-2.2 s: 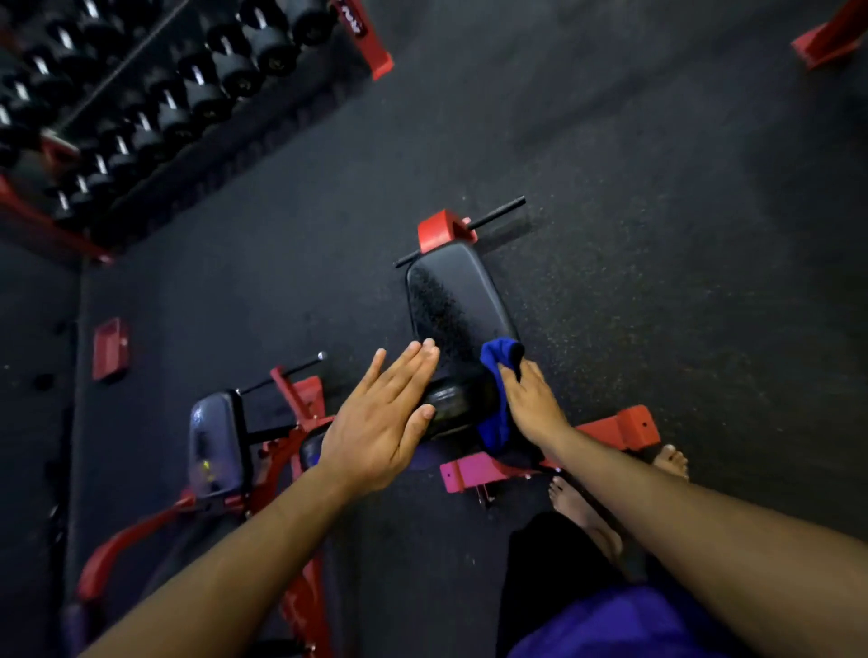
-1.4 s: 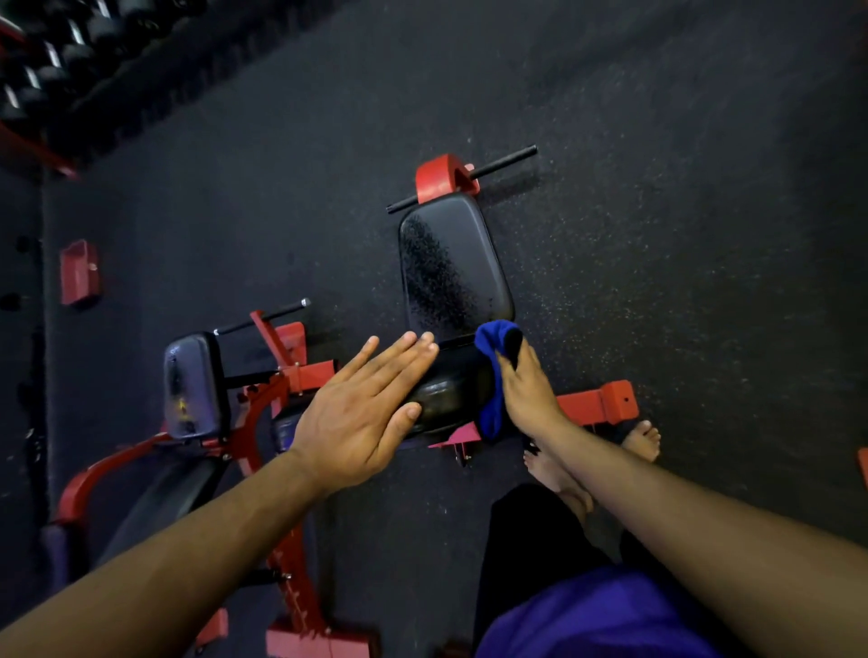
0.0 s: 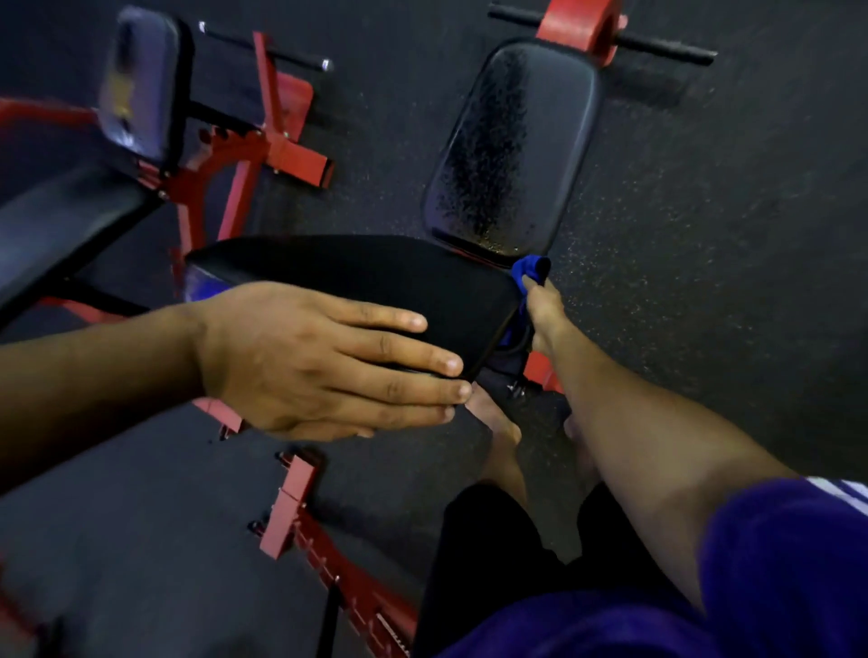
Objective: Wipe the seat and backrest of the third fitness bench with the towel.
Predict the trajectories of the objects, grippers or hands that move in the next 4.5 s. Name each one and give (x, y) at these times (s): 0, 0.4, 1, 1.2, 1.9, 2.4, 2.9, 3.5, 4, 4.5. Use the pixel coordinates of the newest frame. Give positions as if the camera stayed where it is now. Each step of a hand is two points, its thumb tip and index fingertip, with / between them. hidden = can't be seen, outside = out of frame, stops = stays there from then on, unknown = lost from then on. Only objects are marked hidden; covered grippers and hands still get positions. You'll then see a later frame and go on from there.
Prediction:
blue and black towel: (528, 278) (532, 291) (541, 315) (504, 340) (237, 227) (339, 287) (418, 275) (424, 275) (470, 251) (431, 270)

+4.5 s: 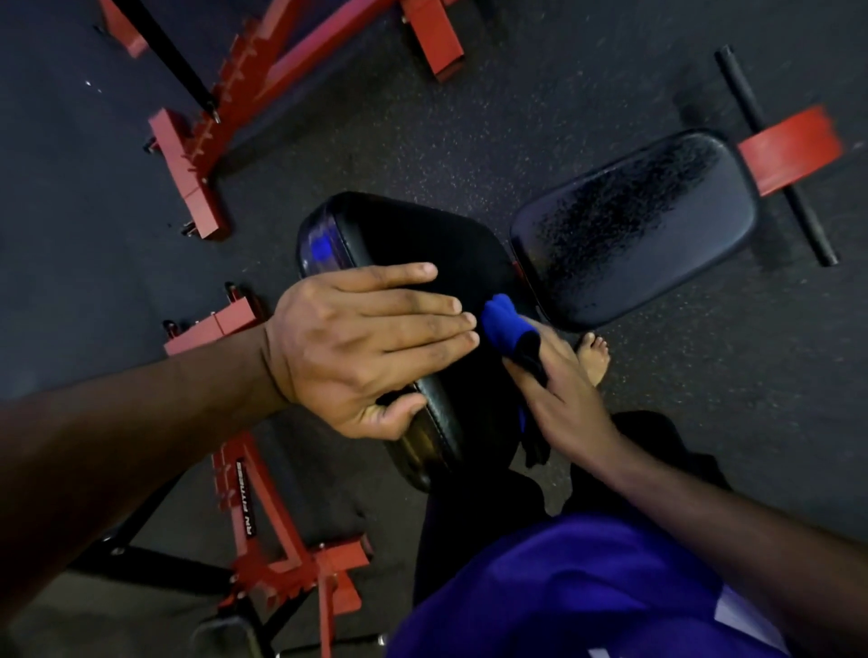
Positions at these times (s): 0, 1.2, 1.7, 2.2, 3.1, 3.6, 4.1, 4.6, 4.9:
blue and black towel: (511, 339) (473, 262) (503, 228) (481, 267) (707, 469) (741, 444) (645, 247) (544, 210) (550, 214)
right hand: (508, 361)/(501, 321) (468, 289)/(465, 253) (496, 238)/(498, 231) (492, 299)/(481, 263) (727, 479)/(693, 441) (757, 454)/(730, 404) (627, 269)/(581, 264) (527, 229)/(508, 226) (539, 235)/(514, 234)

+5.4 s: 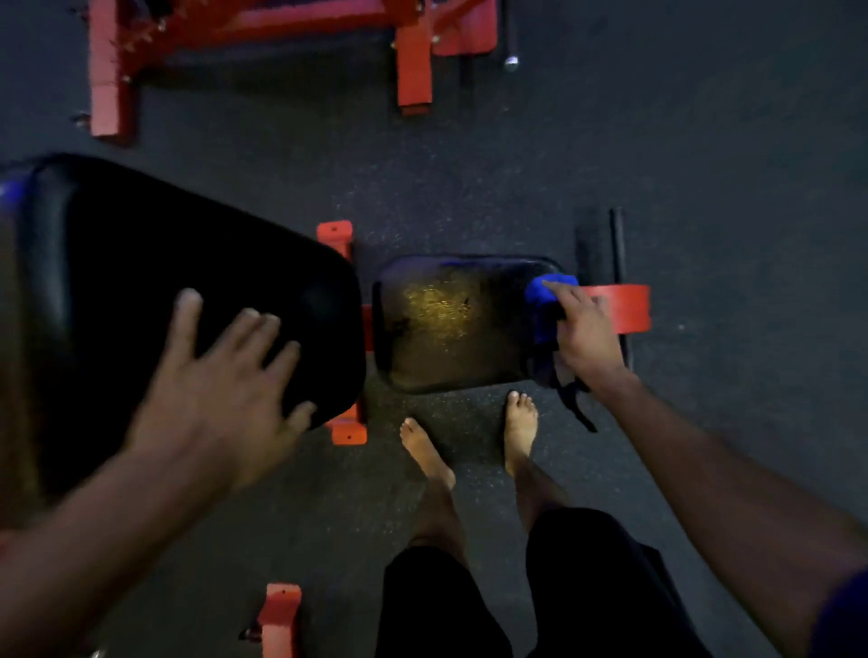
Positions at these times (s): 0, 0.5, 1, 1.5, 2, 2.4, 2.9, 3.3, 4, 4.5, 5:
blue and black towel: (549, 319) (552, 322) (554, 296) (556, 292) (564, 370) (542, 264) (442, 252) (513, 256) (543, 261) (445, 246) (394, 261)
left hand: (307, 401)/(281, 348) (461, 326)/(457, 282) (459, 323)/(456, 280) (458, 323)/(456, 280) (458, 322)/(456, 279) (456, 322)/(454, 279) (455, 324)/(456, 281) (456, 322)/(455, 280) (456, 323)/(455, 281) (437, 320)/(417, 291) (436, 321)/(418, 292)
right hand: (565, 326)/(545, 287) (559, 321)/(561, 288) (554, 294)/(557, 266) (561, 283)/(558, 262) (575, 381)/(567, 341) (528, 256)/(524, 243) (440, 252)/(431, 243) (488, 254)/(484, 245) (535, 254)/(533, 247) (435, 247)/(421, 243) (397, 262)/(378, 259)

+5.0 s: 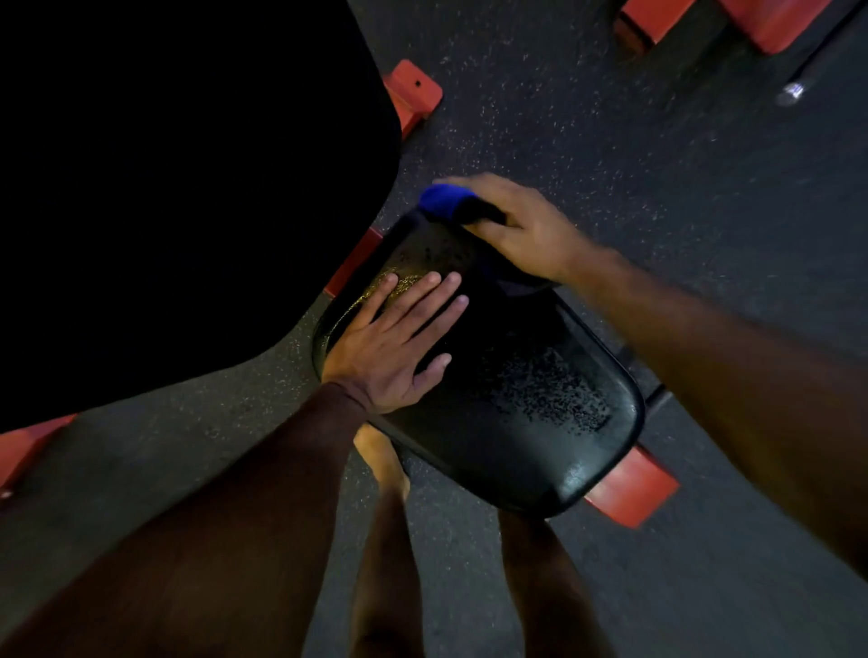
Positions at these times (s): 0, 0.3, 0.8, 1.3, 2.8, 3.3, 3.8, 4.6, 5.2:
blue and black towel: (464, 217) (533, 269) (462, 210) (619, 396) (464, 552) (439, 469) (505, 501) (402, 468) (373, 417)
left hand: (444, 347)/(456, 288) (442, 348)/(454, 289) (443, 351)/(455, 292) (440, 353)/(454, 294) (458, 388)/(526, 399) stops
right hand: (467, 222)/(447, 192) (522, 259)/(502, 228) (460, 206)/(438, 181) (627, 404)/(651, 353) (480, 570)/(516, 571) (403, 451)/(460, 491) (498, 507)/(527, 525) (394, 467)/(436, 498) (374, 420)/(410, 460)

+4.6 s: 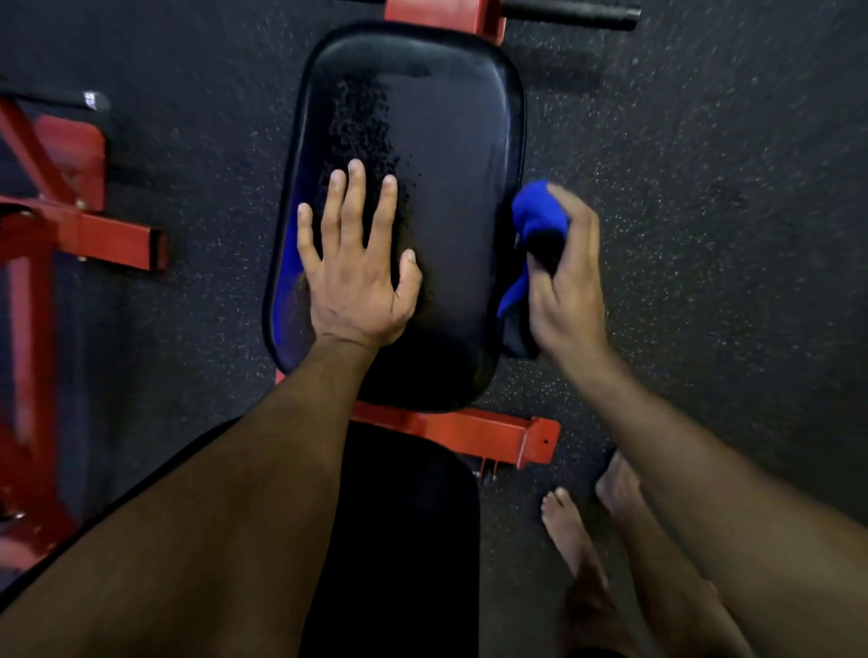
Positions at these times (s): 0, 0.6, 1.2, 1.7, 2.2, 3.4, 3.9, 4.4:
blue and black towel: (532, 258) (490, 316) (509, 350) (403, 66) (400, 63) (466, 120) (476, 120) (409, 132)
left hand: (404, 256)/(378, 181) (404, 253)/(376, 177) (404, 250)/(375, 176) (403, 253)/(376, 177) (403, 249)/(374, 178) (373, 273)/(314, 253) stops
right hand: (535, 267)/(547, 200) (494, 314)/(519, 254) (544, 378)/(511, 291) (408, 86)/(356, 29) (406, 81)/(358, 34) (510, 117)/(436, 137) (526, 121)/(443, 127) (439, 150)/(372, 145)

